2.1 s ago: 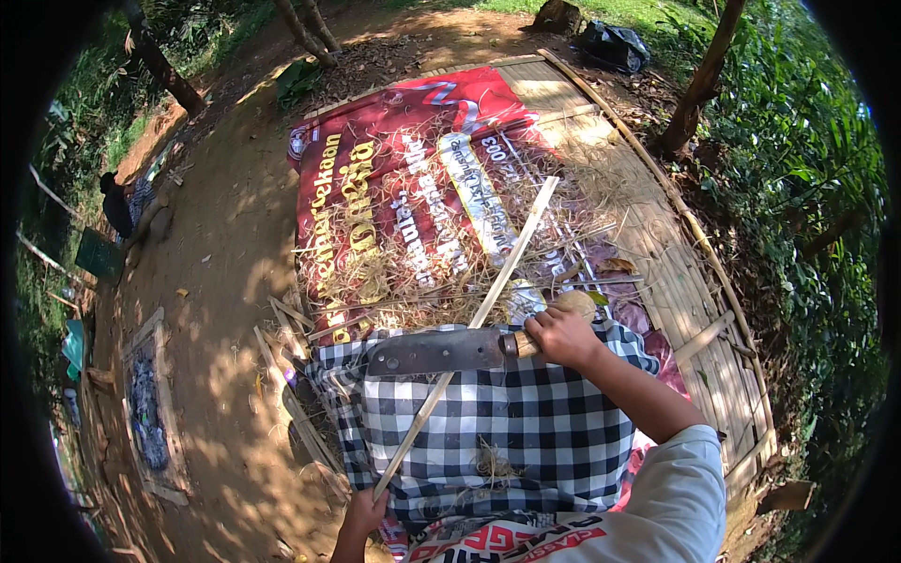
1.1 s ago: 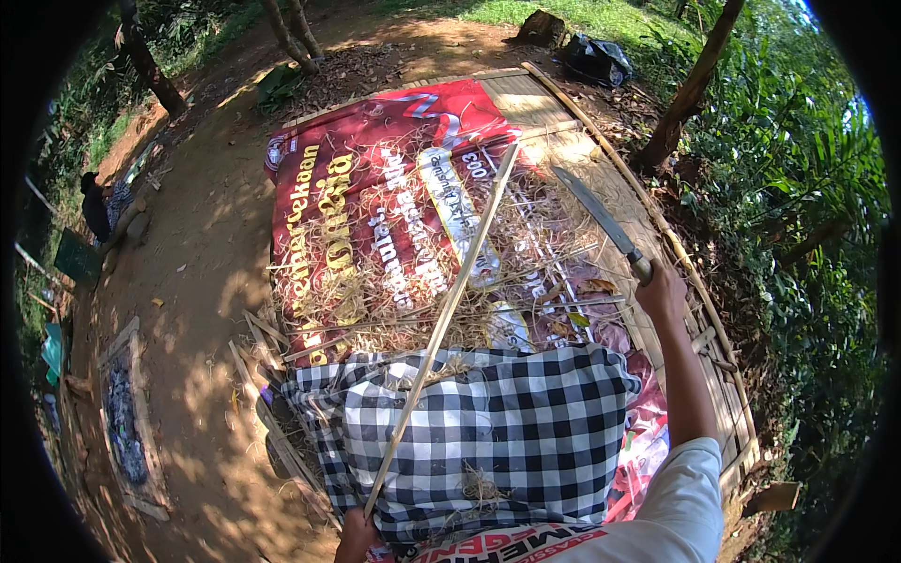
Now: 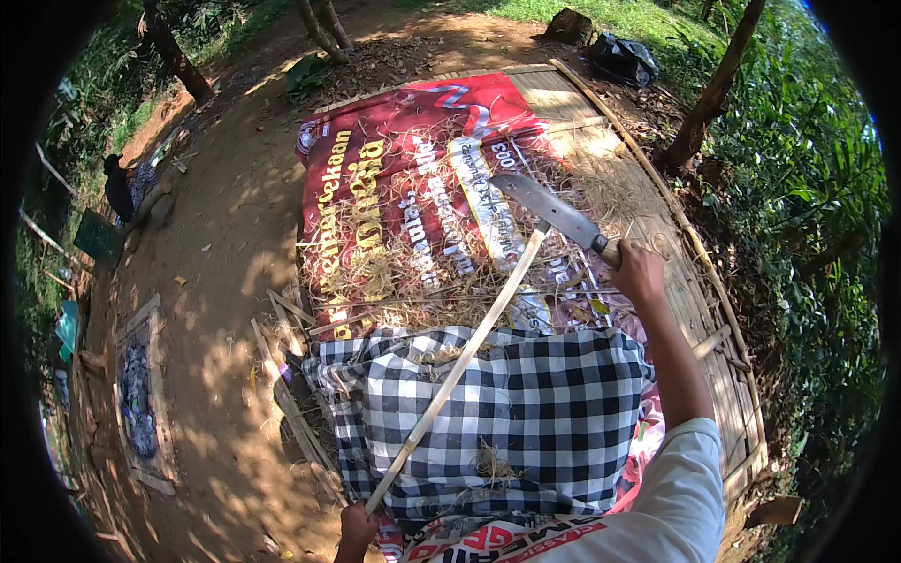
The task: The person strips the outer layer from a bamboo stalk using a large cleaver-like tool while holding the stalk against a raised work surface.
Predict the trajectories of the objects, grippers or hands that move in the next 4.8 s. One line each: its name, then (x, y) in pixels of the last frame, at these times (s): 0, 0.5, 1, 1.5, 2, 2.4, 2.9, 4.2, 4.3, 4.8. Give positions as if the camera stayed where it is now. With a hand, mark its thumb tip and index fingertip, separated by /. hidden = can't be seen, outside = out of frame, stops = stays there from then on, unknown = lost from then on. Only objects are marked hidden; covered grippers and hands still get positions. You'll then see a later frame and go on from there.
cleaver with wooden handle: (570, 222) (571, 273) (636, 297) (591, 322) (601, 294) (569, 311) (586, 286) (608, 308) (623, 290) (585, 330)
long bamboo strip: (459, 366) (472, 357) (450, 343) (475, 353) (488, 350) (486, 360) (493, 370) (496, 374) stops
left hand: (370, 513)/(369, 508) (378, 503)/(371, 503) (390, 488)/(380, 494) (377, 469)/(368, 479) (387, 468)/(373, 471) (392, 472)/(371, 474) (392, 476)/(383, 481) (384, 474)/(373, 476) stops
right hand: (618, 264)/(623, 255) (604, 316)/(611, 305) (632, 362)/(643, 360) (587, 402)/(591, 389) (593, 368)/(598, 361) (576, 389)/(578, 374) (587, 359)/(590, 349) (616, 378)/(617, 367) (624, 364)/(625, 351) (601, 397)/(601, 385)

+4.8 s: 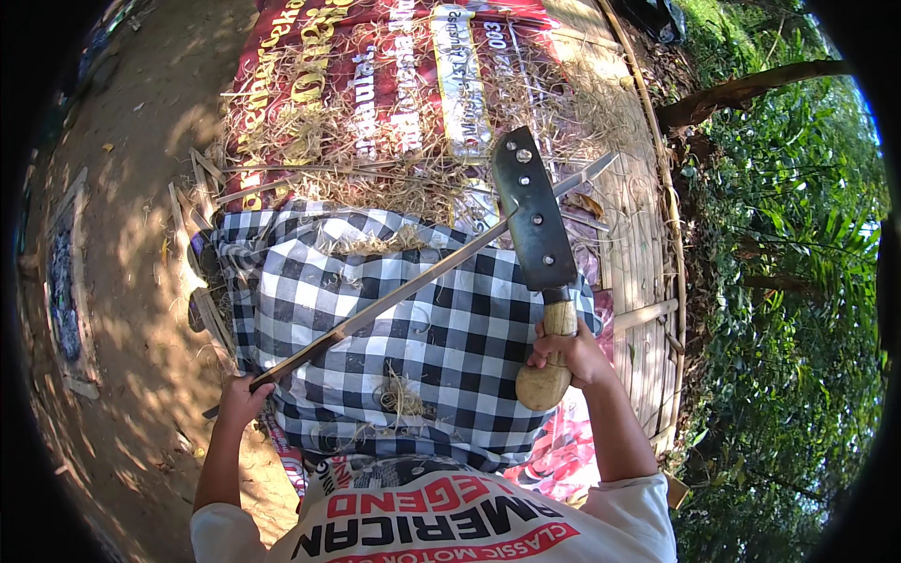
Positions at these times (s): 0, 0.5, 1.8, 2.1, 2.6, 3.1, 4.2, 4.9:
cleaver with wooden handle: (545, 259) (567, 243) (470, 302) (456, 312) (445, 301) (468, 293) (395, 344) (500, 285)
long bamboo strip: (420, 281) (421, 289) (409, 294) (414, 298) (408, 296) (415, 282) (393, 250) (387, 211)
left hand: (275, 385)/(265, 384) (279, 384)/(270, 382) (276, 391)/(269, 394) (284, 384)/(274, 385) (287, 388)/(276, 388) (296, 381)/(285, 385) (288, 373)/(278, 381) (272, 365)/(274, 383)
right hand: (544, 345)/(546, 330) (563, 337)/(563, 320) (478, 394)/(479, 382) (467, 411)/(467, 392) (465, 400)/(465, 380) (462, 400)/(465, 381) (434, 420)/(427, 406) (488, 383)/(484, 365)

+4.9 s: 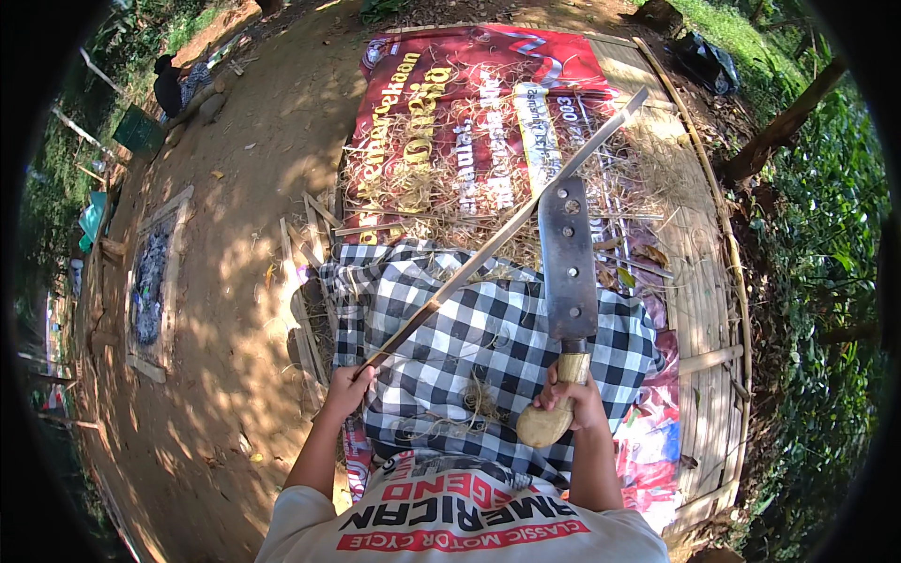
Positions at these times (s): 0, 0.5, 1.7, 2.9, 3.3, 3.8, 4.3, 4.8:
cleaver with wooden handle: (572, 307) (607, 298) (452, 309) (548, 232) (460, 281) (488, 270) (492, 272) (626, 200)
long bamboo strip: (486, 253) (497, 261) (476, 281) (483, 268) (474, 266) (474, 278) (475, 280) (480, 285)
left hand: (370, 366)/(366, 384) (367, 351)/(357, 359) (391, 371)/(376, 390) stops
right hand: (557, 390)/(555, 376) (567, 383)/(572, 370) (518, 347)/(516, 328) (592, 281)/(596, 271) (526, 306)/(525, 296) (552, 292)/(550, 281) (559, 292)/(556, 277) (643, 246)/(652, 244)

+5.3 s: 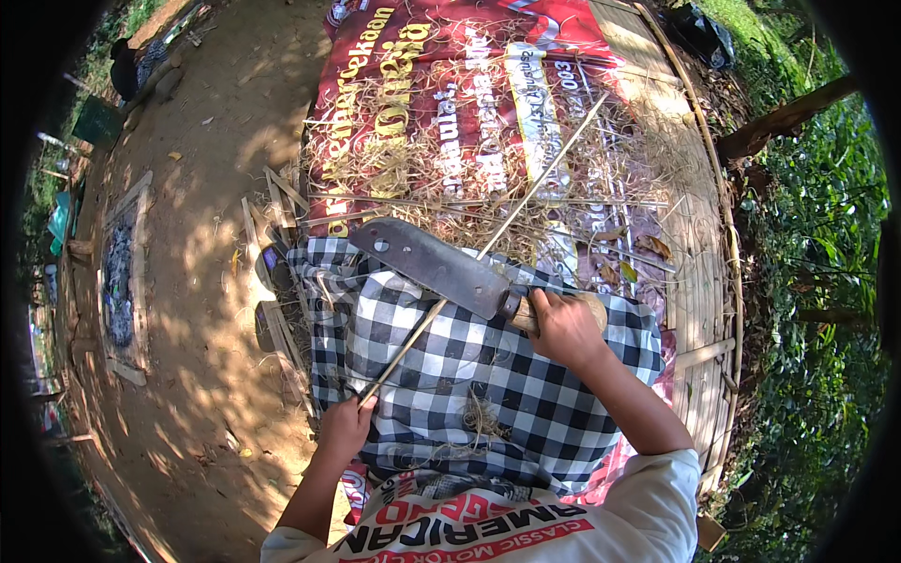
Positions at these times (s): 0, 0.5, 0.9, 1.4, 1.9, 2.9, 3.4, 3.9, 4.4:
cleaver with wooden handle: (470, 283) (503, 259) (507, 246) (519, 233) (528, 216) (545, 210) (557, 201) (574, 184) (590, 178)
long bamboo strip: (470, 267) (466, 274) (465, 267) (468, 273) (473, 273) (484, 261) stops
right hand: (539, 326)/(541, 302) (570, 298)/(569, 278) (567, 290)/(567, 268) (578, 275)/(577, 261) (586, 258)/(587, 246) (601, 260)/(602, 242) (607, 246)/(609, 234) (616, 237)/(621, 225) (629, 232)/(636, 217)

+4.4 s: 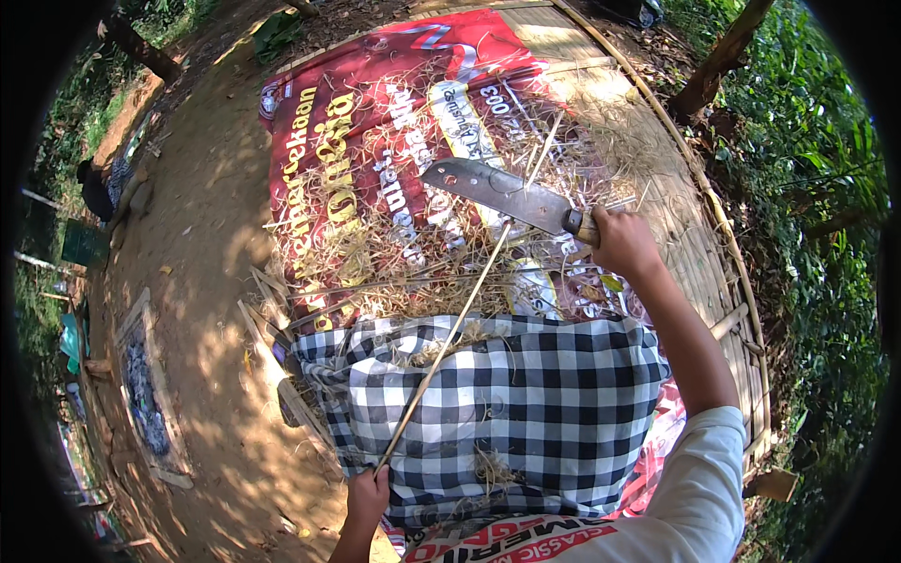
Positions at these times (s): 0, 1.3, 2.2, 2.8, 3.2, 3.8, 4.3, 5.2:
cleaver with wooden handle: (538, 207) (562, 190) (573, 214) (678, 192) (670, 217) (438, 376) (467, 331) (511, 256)
long bamboo strip: (465, 310) (463, 293) (472, 312) (488, 277) (471, 311) (445, 326) (440, 347) (450, 342)
left hand: (386, 468)/(380, 481) (379, 463)/(373, 477) (384, 451)/(377, 462) (382, 449)/(374, 460) (390, 455)/(384, 466) (398, 459)/(389, 471) stops
right hand: (594, 247)/(597, 229) (620, 235)/(623, 221) (632, 260)/(633, 243) (703, 244)/(706, 238) (672, 295)/(678, 294) (516, 389)/(513, 372) (539, 336)/(538, 321) (559, 300)/(565, 286)

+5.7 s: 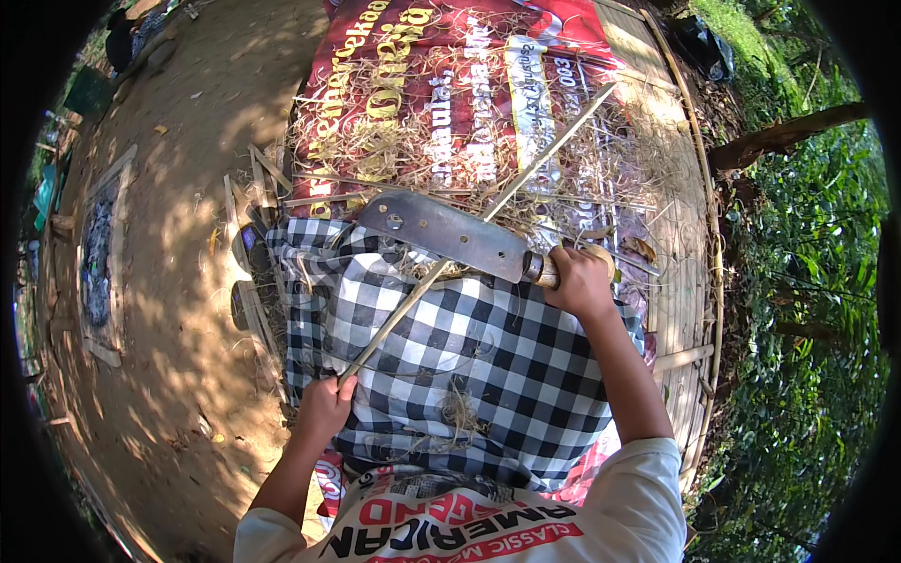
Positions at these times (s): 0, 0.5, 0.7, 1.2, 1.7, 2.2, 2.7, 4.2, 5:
cleaver with wooden handle: (490, 249) (552, 194) (495, 234) (527, 225) (557, 207) (604, 201) (652, 188) (437, 311) (563, 248)
long bamboo strip: (453, 252) (466, 251) (460, 247) (474, 256) (481, 249) (491, 251) (496, 254) (460, 269) (458, 285)
right hand: (553, 282)/(555, 261) (585, 255)/(596, 243) (565, 267)/(571, 250) (595, 259)/(600, 244) (610, 242)/(621, 229) (650, 237)/(657, 230) (685, 235)/(690, 228) (497, 371)/(499, 343) (592, 314)/(600, 303)

